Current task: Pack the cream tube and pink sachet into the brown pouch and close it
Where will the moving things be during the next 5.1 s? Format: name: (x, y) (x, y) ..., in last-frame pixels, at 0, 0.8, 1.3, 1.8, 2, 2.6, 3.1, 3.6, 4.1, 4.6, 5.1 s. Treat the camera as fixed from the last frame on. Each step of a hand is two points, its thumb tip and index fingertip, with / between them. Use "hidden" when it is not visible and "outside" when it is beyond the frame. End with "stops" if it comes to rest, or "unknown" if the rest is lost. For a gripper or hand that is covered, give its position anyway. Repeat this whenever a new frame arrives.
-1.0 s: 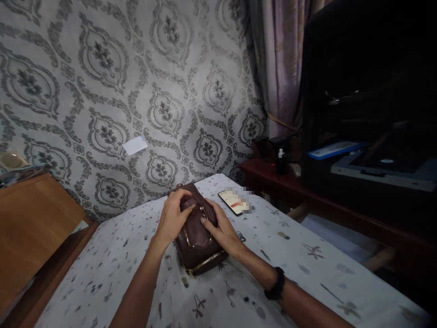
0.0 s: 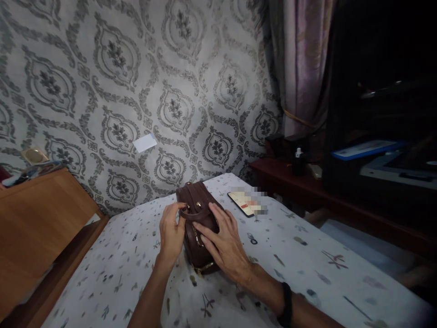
brown leather pouch: (199, 224) (199, 224) (198, 223) (199, 222) (199, 223) (200, 224) (204, 227) stops
left hand: (184, 211)/(187, 207) (184, 215)/(188, 212) (184, 216)/(189, 214) (185, 216)/(190, 214) (184, 219)/(192, 219) (185, 219)/(191, 219) (212, 208)/(214, 207) (209, 205)/(208, 207) (214, 211)/(212, 215) (213, 212)/(213, 215) (216, 215)/(214, 218)
right hand: (207, 232)/(195, 223) (204, 234)/(192, 223) (205, 233)/(193, 225) (204, 234)/(194, 225) (204, 234)/(195, 226) (213, 226)/(203, 219) (221, 214)/(217, 211) (217, 216)/(217, 203) (220, 213)/(217, 202) stops

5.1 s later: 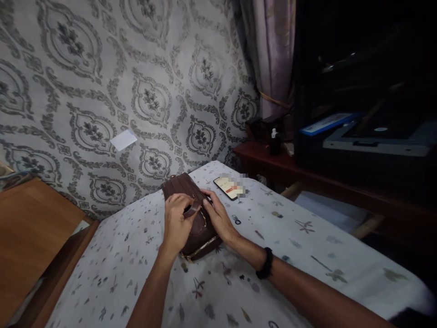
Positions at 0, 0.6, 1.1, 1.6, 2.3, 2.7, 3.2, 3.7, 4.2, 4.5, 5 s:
left hand: (198, 204)/(197, 206) (191, 208)/(197, 200) (171, 215)/(174, 207) (169, 218)/(178, 210) (171, 223)/(179, 216) (171, 215)/(175, 213) (173, 218)/(179, 217) (174, 224)/(180, 221) (172, 224)/(181, 222) (176, 226)/(181, 224) (193, 215)/(202, 201)
right hand: (204, 199)/(199, 191) (203, 200)/(199, 191) (195, 215)/(199, 190) (196, 212)/(198, 191) (196, 212)/(198, 191) (195, 212)/(198, 191) (196, 212)/(198, 191) (195, 211)/(198, 191) (195, 211)/(197, 191) (196, 211)/(198, 191) (202, 207)/(199, 191)

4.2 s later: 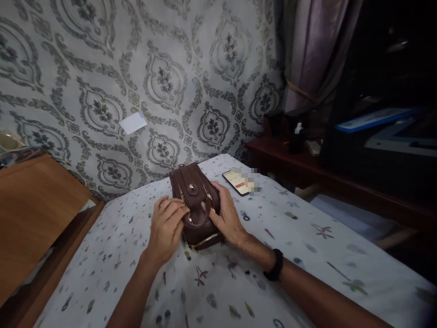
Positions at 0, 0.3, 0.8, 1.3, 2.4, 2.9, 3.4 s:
left hand: (181, 213)/(191, 212) (185, 215)/(191, 214) (204, 206)/(215, 193) (209, 195)/(208, 200) (207, 217)/(209, 206) (184, 215)/(188, 213) (183, 220)/(191, 216)
right hand: (205, 202)/(209, 182) (206, 202)/(210, 182) (214, 198)/(211, 182) (215, 191)/(208, 179) stops

